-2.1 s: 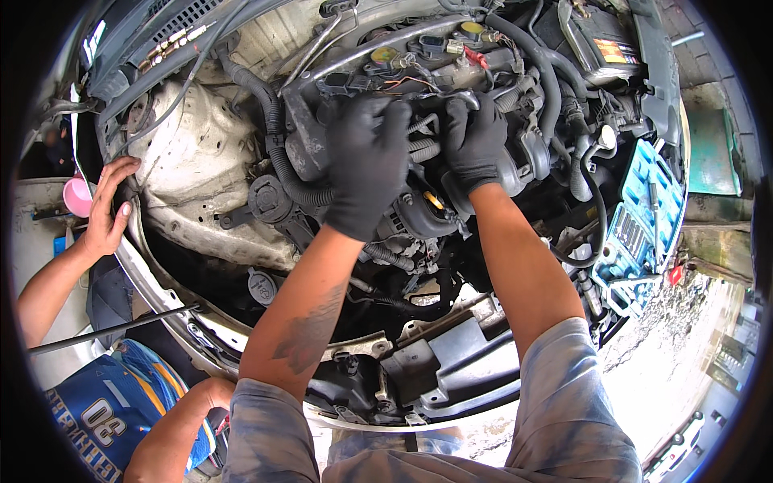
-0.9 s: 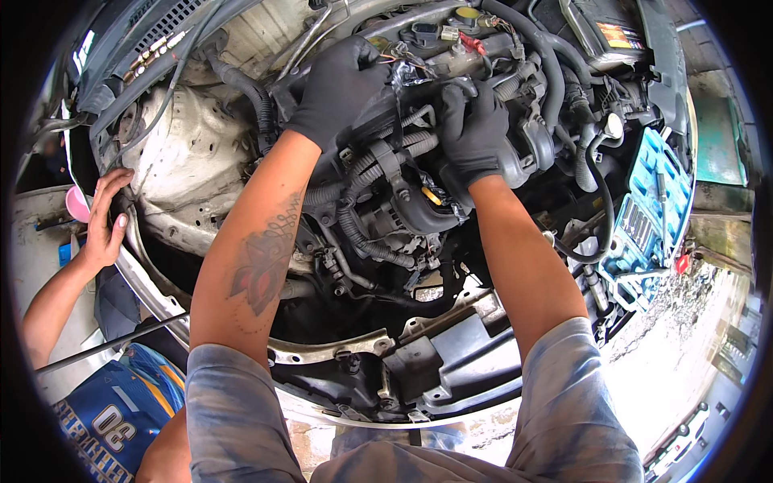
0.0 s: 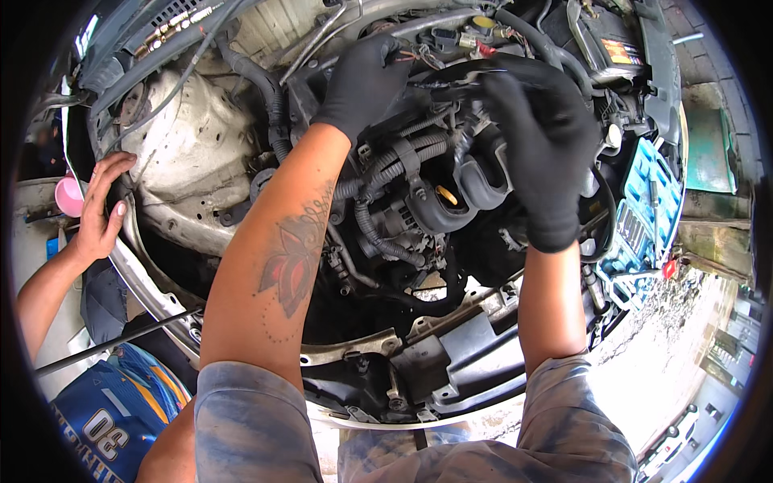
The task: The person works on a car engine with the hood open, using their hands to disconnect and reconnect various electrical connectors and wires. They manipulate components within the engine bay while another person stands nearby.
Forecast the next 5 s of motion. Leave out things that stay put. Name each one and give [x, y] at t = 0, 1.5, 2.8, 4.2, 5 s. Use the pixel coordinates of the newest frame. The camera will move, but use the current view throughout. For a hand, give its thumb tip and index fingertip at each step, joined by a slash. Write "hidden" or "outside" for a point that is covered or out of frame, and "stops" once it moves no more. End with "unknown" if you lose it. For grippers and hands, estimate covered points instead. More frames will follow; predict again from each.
black electrical tape strip: [457, 75] [438, 89] [506, 41] [450, 83] [433, 71]
wiring harness with thin colored wires: [415, 60] [413, 67] [439, 59] stops
left hand: [410, 61]/[404, 55] [413, 71]/[396, 70] [423, 65]/[405, 62] [426, 77]/[428, 81] [424, 61]/[412, 68]
right hand: [482, 84]/[484, 80] [430, 64]/[425, 61] [552, 27]/[551, 7] [461, 89]/[446, 53] [436, 90]/[434, 84]

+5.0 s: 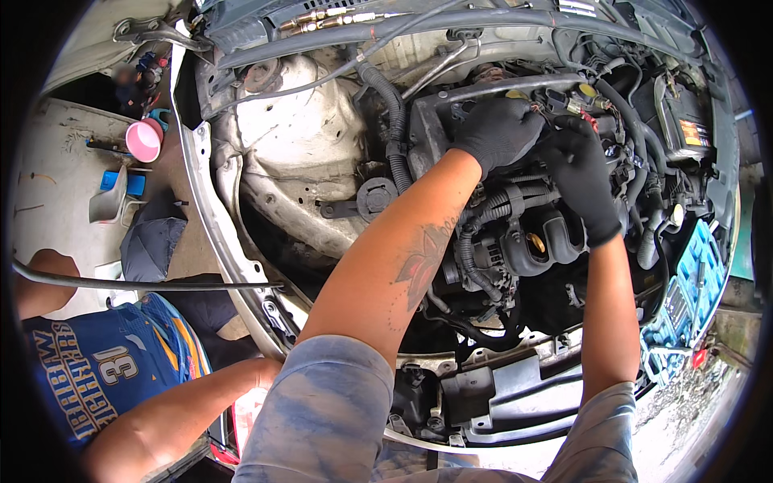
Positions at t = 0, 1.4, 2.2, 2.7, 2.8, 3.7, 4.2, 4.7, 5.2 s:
black electrical tape strip: [550, 130] [543, 134] [553, 140] [543, 165] [563, 159] [578, 157] [573, 153] [595, 164] [615, 191]
left hand: [539, 117]/[524, 121] [530, 112]/[525, 113] [533, 111]/[526, 111] [536, 113]/[524, 111] [536, 116]/[524, 112] [529, 116]/[524, 111] [532, 119]/[519, 108] [533, 120]/[524, 112] [544, 122]/[531, 106]
right hand: [546, 147]/[545, 141] [541, 145]/[555, 138] [559, 148]/[564, 146] [567, 182]/[563, 166] [591, 164]/[593, 149] [610, 138]/[599, 121] [619, 174]/[640, 150] [644, 183]/[650, 172] [685, 243]/[662, 183]

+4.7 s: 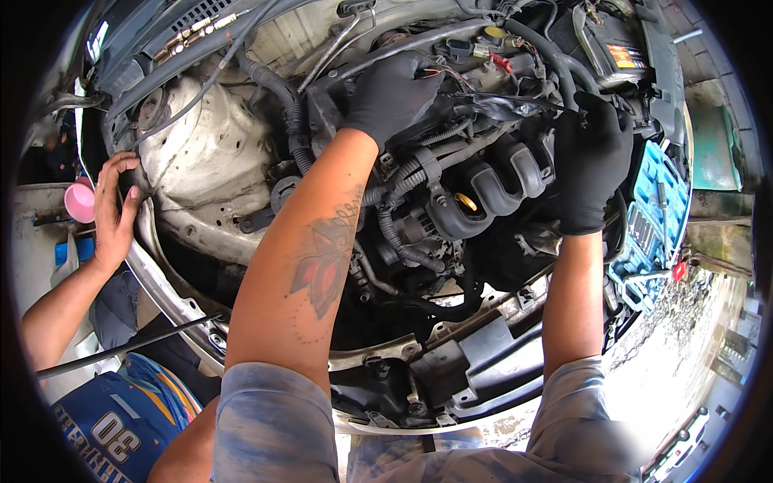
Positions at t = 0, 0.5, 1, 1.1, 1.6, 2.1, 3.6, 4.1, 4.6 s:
black electrical tape strip: [513, 106] [540, 129] [566, 162] [568, 150] [487, 52] [462, 91] [449, 94] [456, 98] [459, 107]
wiring harness with thin colored wires: [449, 75] [454, 79] [450, 72] [453, 76] [450, 82] [446, 71] [442, 72] [458, 91] [456, 96]
left hand: [437, 78]/[427, 72] [448, 77]/[432, 63] [448, 79]/[430, 73] [445, 77]/[427, 72] [440, 73]/[428, 71] [442, 68]/[432, 70] [438, 79]/[433, 69] [437, 89]/[424, 73] [437, 116]/[426, 101]
right hand: [575, 115]/[579, 102] [636, 169]/[595, 110] [593, 260]/[598, 203] [603, 215]/[622, 166] [564, 19]/outside [458, 94]/[454, 82] [470, 113]/[455, 104] [451, 125]/[446, 101] [457, 137]/[444, 105]

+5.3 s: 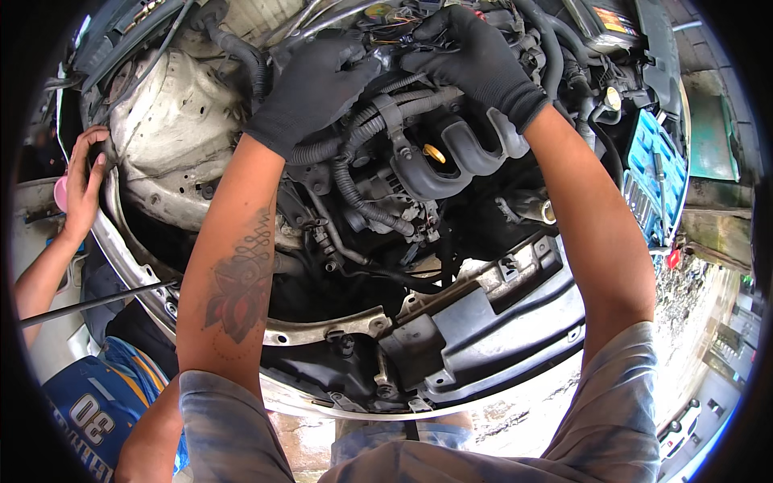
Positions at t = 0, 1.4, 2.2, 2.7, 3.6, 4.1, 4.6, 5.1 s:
black electrical tape strip: [382, 57] [252, 7] [437, 24] [428, 18] [414, 7] hidden hidden hidden
wiring harness with thin colored wires: [405, 39] [395, 32] hidden hidden hidden [343, 44] [403, 29] [402, 20]
left hand: [374, 67]/[365, 64] [186, 43]/[214, 18] outside [402, 36]/[407, 14] outside outside [376, 5]/[372, 13] [382, 11]/[375, 17]
right hand: [406, 68]/[423, 23] [421, 73]/[425, 33] [423, 38]/outside [444, 9]/outside outside outside outside [403, 30]/[400, 30]

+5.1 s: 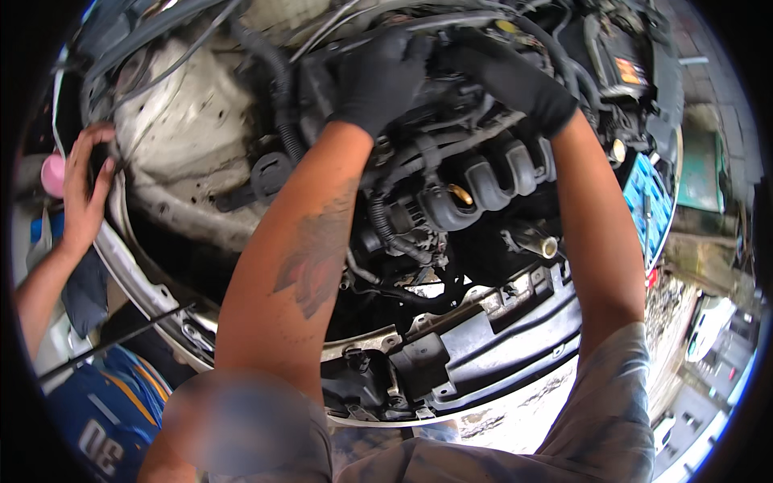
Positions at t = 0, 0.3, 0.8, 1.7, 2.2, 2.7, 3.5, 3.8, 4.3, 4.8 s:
black electrical tape strip: [469, 95] [469, 95] [469, 95] [469, 95] [455, 86] [442, 78] [464, 71] [461, 68] [449, 96] [425, 98]
wiring harness with thin colored wires: [437, 58] hidden hidden [425, 68] [423, 63] [417, 59] [437, 83] [432, 71] [437, 70] [427, 75]
left hand: [417, 44]/[405, 46] [368, 60]/[354, 58] [377, 72]/[362, 65] [413, 59]/[400, 63] [434, 64]/[408, 61] [422, 65]/[398, 59] [424, 56]/[401, 44] [428, 82]/[410, 72] [440, 95]/[423, 90] [389, 110]/[408, 101]
right hand: [438, 69]/[432, 66] [393, 72]/[405, 67] [466, 40]/[441, 22] [451, 63]/[427, 52] [455, 113]/[450, 102] [455, 62]/[452, 39] [470, 84]/[466, 53] [469, 65]/[457, 42] [459, 64]/[449, 50] [462, 82]/[465, 55]

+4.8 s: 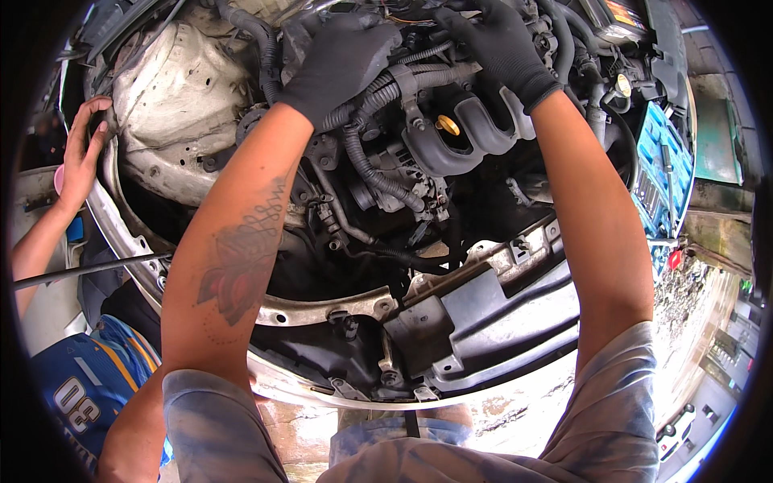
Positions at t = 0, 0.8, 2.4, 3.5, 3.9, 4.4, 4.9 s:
black electrical tape strip: [411, 36] [389, 67] [522, 384] [626, 446] outside outside outside
wiring harness with thin colored wires: [414, 21] [401, 29] [425, 15] stops
left hand: [375, 52]/[393, 42] [393, 137]/[389, 136] [391, 372]/[383, 349] [470, 475]/[508, 442] outside/[560, 474] outside outside
right hand: [445, 16]/outside [417, 7]/outside [569, 404]/[566, 402] [628, 461]/[639, 447] outside outside [584, 462]/outside

